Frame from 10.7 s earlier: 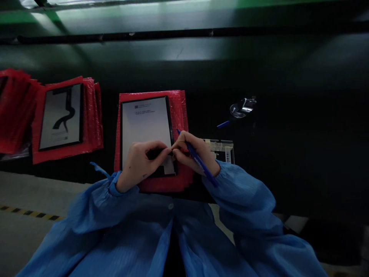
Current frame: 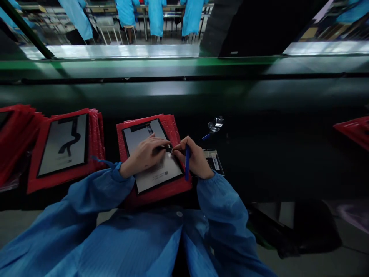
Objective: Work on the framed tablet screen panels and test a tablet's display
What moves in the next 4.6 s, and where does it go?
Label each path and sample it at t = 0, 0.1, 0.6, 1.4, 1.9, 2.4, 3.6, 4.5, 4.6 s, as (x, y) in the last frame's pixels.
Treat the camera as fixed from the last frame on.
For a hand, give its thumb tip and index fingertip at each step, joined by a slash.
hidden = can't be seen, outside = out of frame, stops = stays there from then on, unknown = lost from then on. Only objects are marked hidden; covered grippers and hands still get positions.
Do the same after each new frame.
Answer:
tablet screen panel with black ribbon cable: (151, 155) (151, 155) (151, 155) (149, 159) (166, 177) (267, 167) (259, 161) stops
red bubble-wrap sleeve: (153, 160) (153, 160) (153, 160) (149, 165) (163, 180) (260, 168) (259, 162) stops
blue pen: (187, 162) (187, 162) (193, 162) (189, 178) (214, 169) (319, 172) (174, 177) (217, 161) (220, 159)
left hand: (162, 148)/(168, 141) (168, 150)/(172, 151) (174, 152)/(170, 156) (125, 168)/(124, 175) (149, 177)/(144, 174) (147, 159)/(151, 159) (150, 130)/(150, 143) (136, 125)/(151, 129) (137, 127)/(152, 138)
right hand: (174, 152)/(184, 150) (174, 152)/(184, 151) (175, 151)/(186, 151) (178, 170)/(178, 167) (199, 162)/(201, 144) (282, 156)/(285, 161) (148, 169)/(157, 177) (198, 161)/(195, 151) (200, 160)/(197, 152)

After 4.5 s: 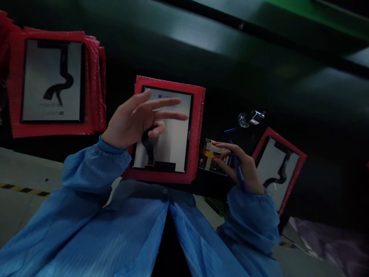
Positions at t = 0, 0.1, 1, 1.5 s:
blue pen: (238, 167) (248, 171) (228, 144) (229, 150)
left hand: (158, 94)/(176, 106) (160, 99)/(177, 125) (179, 139)/(167, 152) (188, 137)/(186, 140)
right hand: (213, 158)/(215, 145) (219, 161)/(221, 151) (196, 139)/(189, 130) (193, 142)/(190, 144)

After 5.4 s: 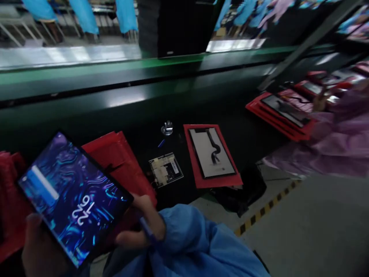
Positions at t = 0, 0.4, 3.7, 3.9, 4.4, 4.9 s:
tablet screen panel with black ribbon cable: (212, 152) (212, 152) (242, 127) (243, 127) stops
red bubble-wrap sleeve: (212, 156) (212, 156) (242, 128) (243, 129) (245, 132) (245, 132)
blue pen: hidden (179, 171) (241, 146) (236, 153) (224, 170) (187, 190)

